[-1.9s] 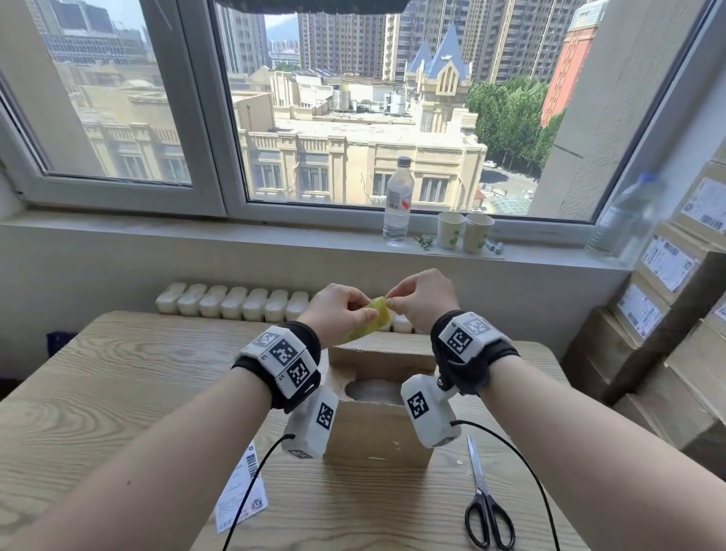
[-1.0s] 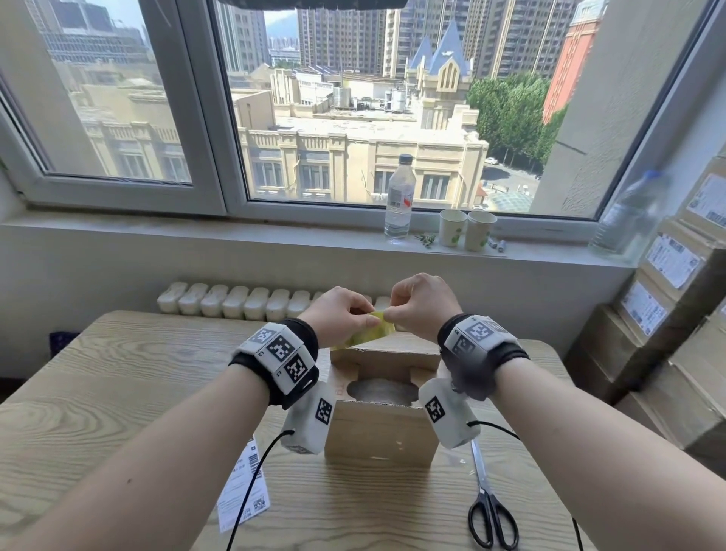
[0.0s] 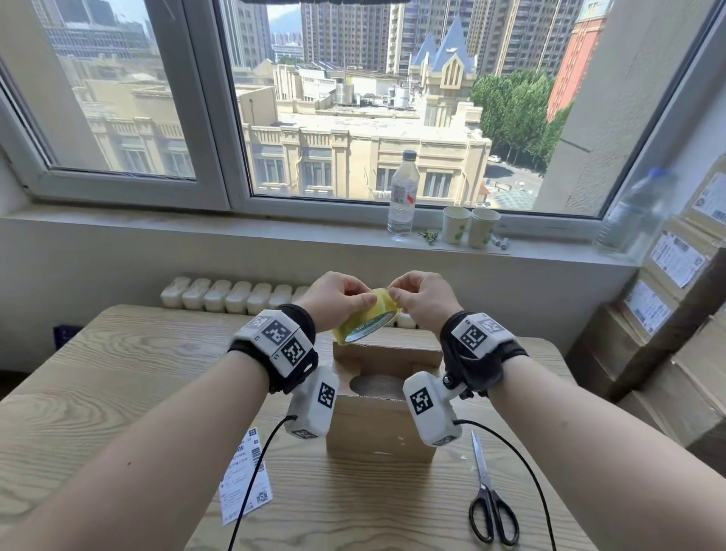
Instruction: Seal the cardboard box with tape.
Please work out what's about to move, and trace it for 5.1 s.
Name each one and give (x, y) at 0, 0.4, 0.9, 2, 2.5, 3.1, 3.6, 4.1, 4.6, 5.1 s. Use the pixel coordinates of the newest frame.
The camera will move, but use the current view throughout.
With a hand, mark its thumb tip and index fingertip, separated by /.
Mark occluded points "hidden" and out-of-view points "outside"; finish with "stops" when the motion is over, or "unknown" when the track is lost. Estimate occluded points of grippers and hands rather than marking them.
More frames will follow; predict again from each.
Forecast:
yellowish tape roll: (365, 317) (363, 307) (339, 337) (365, 375) (398, 378) (402, 376) (389, 381) (386, 384) (391, 389) (391, 388)
small cardboard box: (381, 404) (381, 404) (381, 404) (390, 414) (405, 414) (403, 419) (398, 416) stops
left hand: (375, 291)/(375, 297) (367, 294)/(364, 290) (358, 304)/(357, 307) (393, 354)/(384, 356) (418, 365)/(413, 363) (432, 359)/(406, 366) (415, 363)/(393, 352) (408, 366)/(401, 366) (414, 371)/(415, 375) (411, 371)/(415, 378)
right hand: (387, 289)/(387, 294) (384, 291)/(385, 295) (376, 304)/(378, 301) (426, 399)/(426, 388) (425, 373)/(430, 379) (431, 381)/(439, 381) (477, 404)/(480, 410) (468, 399)/(468, 410) (468, 398)/(469, 400) (436, 400)/(441, 407)

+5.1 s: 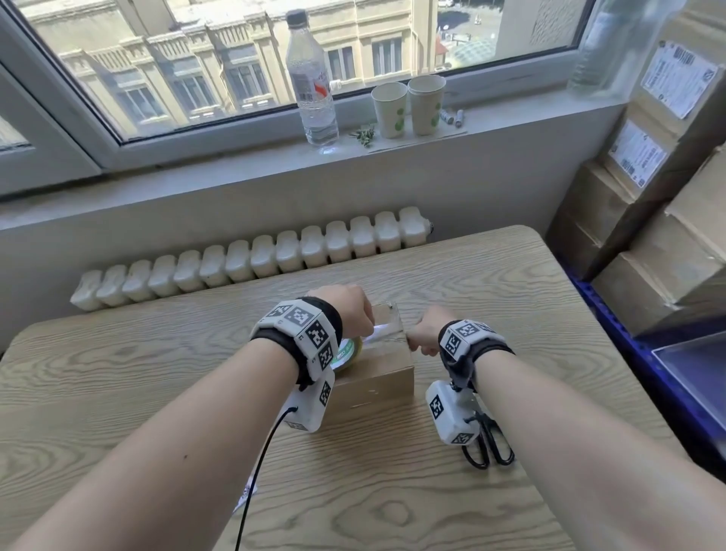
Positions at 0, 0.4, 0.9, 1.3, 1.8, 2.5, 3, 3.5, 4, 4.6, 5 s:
yellowish tape roll: (346, 353) (348, 352) (333, 349) (266, 358) (230, 369) (231, 371) (228, 383) (263, 384) (248, 379) (273, 394) (282, 392)
small cardboard box: (370, 366) (370, 366) (365, 373) (351, 368) (346, 368) (326, 377) (324, 375) (342, 362) (344, 355) (356, 346) (368, 337)
left hand: (365, 328)/(372, 330) (368, 327)/(372, 329) (355, 316)/(333, 332) (294, 321)/(266, 342) (252, 343)/(225, 351) (250, 344)/(224, 355) (252, 352)/(219, 366) (280, 357)/(255, 370) (258, 352)/(241, 364) (288, 370)/(275, 377) (298, 368)/(281, 379)
right hand: (405, 343)/(412, 350) (414, 316)/(400, 291) (392, 380)/(375, 304) (391, 384)/(374, 306) (390, 391)/(382, 325) (315, 401)/(312, 327) (319, 402)/(314, 330) (350, 367)/(326, 313) (327, 381)/(287, 316) (291, 376)/(299, 311) (299, 358)/(312, 318)

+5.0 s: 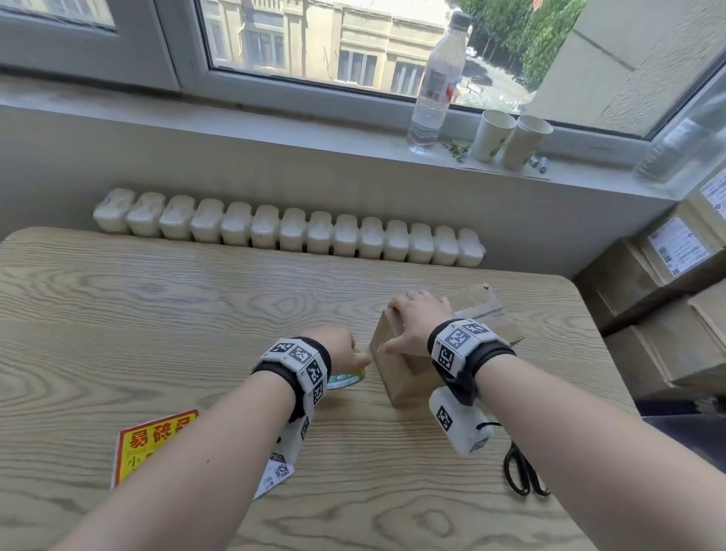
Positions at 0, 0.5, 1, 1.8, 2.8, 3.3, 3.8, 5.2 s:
yellowish tape roll: (345, 376) (343, 373) (358, 392) (370, 400) (366, 400) stops
black-handled scissors: (522, 467) (522, 467) (522, 467) (518, 443) (487, 466) (464, 447) (472, 448) (453, 431)
left hand: (370, 356)/(343, 363) (373, 350)/(345, 356) (387, 369)/(395, 338) (391, 368)/(383, 363) (386, 374)/(378, 372) (382, 369)/(374, 369) (379, 366)/(380, 362) (381, 366)/(380, 366)
right hand: (378, 347)/(389, 310) (385, 320)/(393, 319) (460, 325)/(445, 324) (525, 454)/(524, 448) (510, 487)/(497, 484) (442, 444)/(469, 465) (449, 436)/(472, 461) (420, 411)/(449, 442)

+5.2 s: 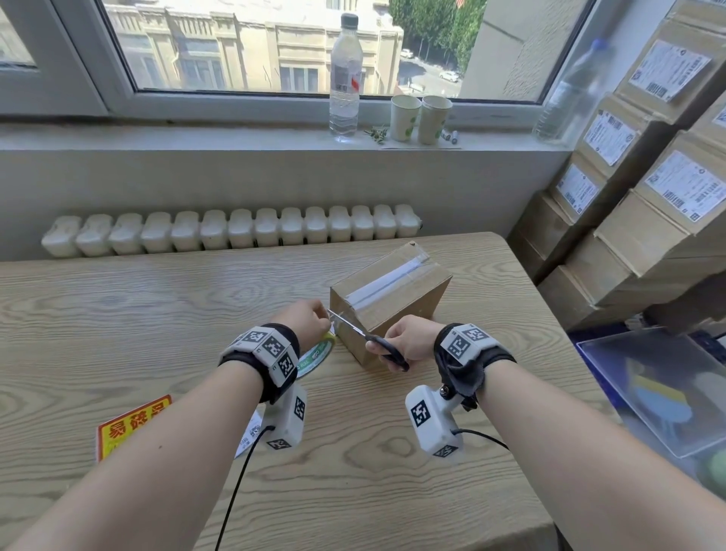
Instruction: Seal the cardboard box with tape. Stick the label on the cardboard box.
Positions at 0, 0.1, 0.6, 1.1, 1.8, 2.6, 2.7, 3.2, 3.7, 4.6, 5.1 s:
yellowish tape roll: (316, 353) (315, 353) (297, 336) hidden hidden (296, 350) stops
small cardboard box: (389, 299) (389, 299) (389, 299) (389, 299) (389, 299) (390, 298) (388, 296) (404, 316) (403, 323) (391, 321) (391, 321)
black-handled scissors: (372, 340) (373, 341) (353, 349) (415, 258) (462, 271) (469, 304) (469, 304) (469, 304) (469, 304) hidden hidden
red and yellow fragile label: (130, 426) (130, 426) (130, 426) (130, 426) (130, 426) (130, 426) (130, 426) (130, 426) (130, 426) (130, 426) (129, 443)
left hand: (325, 319)/(326, 321) (324, 320)/(326, 322) (292, 320)/(302, 319) (293, 282)/(301, 280) (316, 302)/(316, 307) (340, 344)/(336, 316) (359, 351)/(342, 306) (362, 291)/(352, 298) (352, 314)/(352, 319) (160, 371)/(164, 368) (109, 438)/(93, 427)
right hand: (361, 345)/(385, 363) (360, 345)/(385, 361) (340, 348)/(369, 362) (405, 265)/(429, 288) (448, 294)/(464, 300) (436, 307)/(426, 287) (430, 312)/(422, 274) (439, 276)/(456, 305) (436, 299)/(453, 316) (227, 340)/(218, 346) (163, 401)/(172, 386)

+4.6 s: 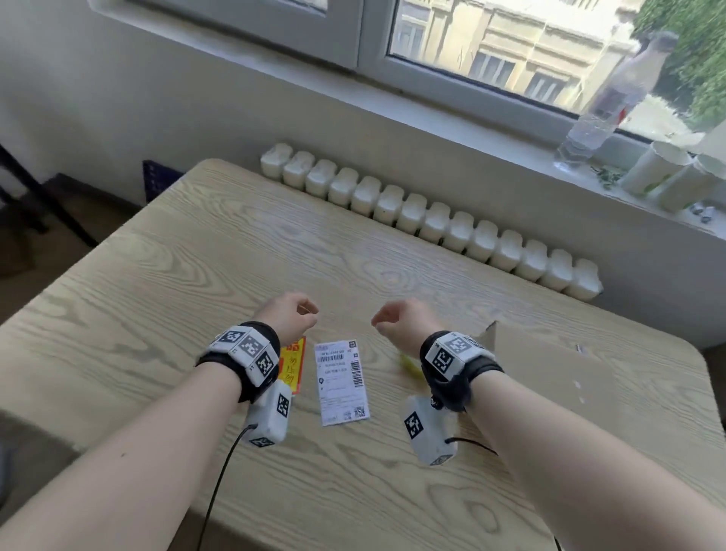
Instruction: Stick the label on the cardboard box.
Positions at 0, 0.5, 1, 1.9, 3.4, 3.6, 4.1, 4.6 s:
red and yellow fragile label: (292, 364) (270, 362) (283, 351) (557, 319) (649, 341) (647, 345) (632, 349) (637, 345)
left hand: (315, 318)/(317, 315) (255, 347)/(246, 329) (274, 317)/(273, 320) (501, 286)/(500, 290) (626, 311)/(631, 313) (622, 312)/(632, 316) (617, 311)/(624, 318) (560, 292)/(568, 305)
right hand: (382, 325)/(370, 325) (304, 342)/(311, 330) (306, 334)/(309, 336) (585, 336)/(581, 323) (621, 314)/(621, 312) (616, 315)/(626, 319) (612, 319)/(619, 321) (644, 324)/(631, 323)

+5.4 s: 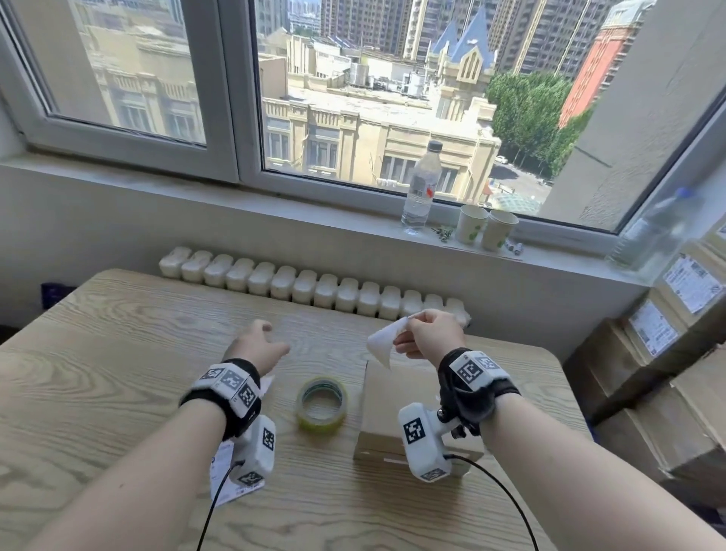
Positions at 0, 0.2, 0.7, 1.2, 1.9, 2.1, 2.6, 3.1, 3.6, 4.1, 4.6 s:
red and yellow fragile label: (387, 340) (375, 332) (394, 333) (420, 360) (427, 393) stops
white label backing paper: (264, 384) (256, 387) (234, 394) stops
left hand: (288, 344)/(274, 332) (383, 351)/(366, 318) (381, 333)/(383, 327) (399, 370)/(395, 350) (414, 413)/(407, 372) (411, 411)/(404, 374) (412, 418)/(400, 366) (405, 414)/(406, 340) (401, 410)/(407, 366) (399, 416)/(412, 363) (397, 421)/(408, 362)
right hand: (414, 325)/(404, 326) (402, 324)/(395, 325) (422, 332)/(429, 340) (442, 378)/(446, 356) (438, 409)/(440, 391) (436, 410)/(438, 393) (425, 421)/(435, 393) (443, 419)/(444, 342) (444, 407)/(417, 376) (430, 431)/(420, 366) (449, 421)/(442, 368)

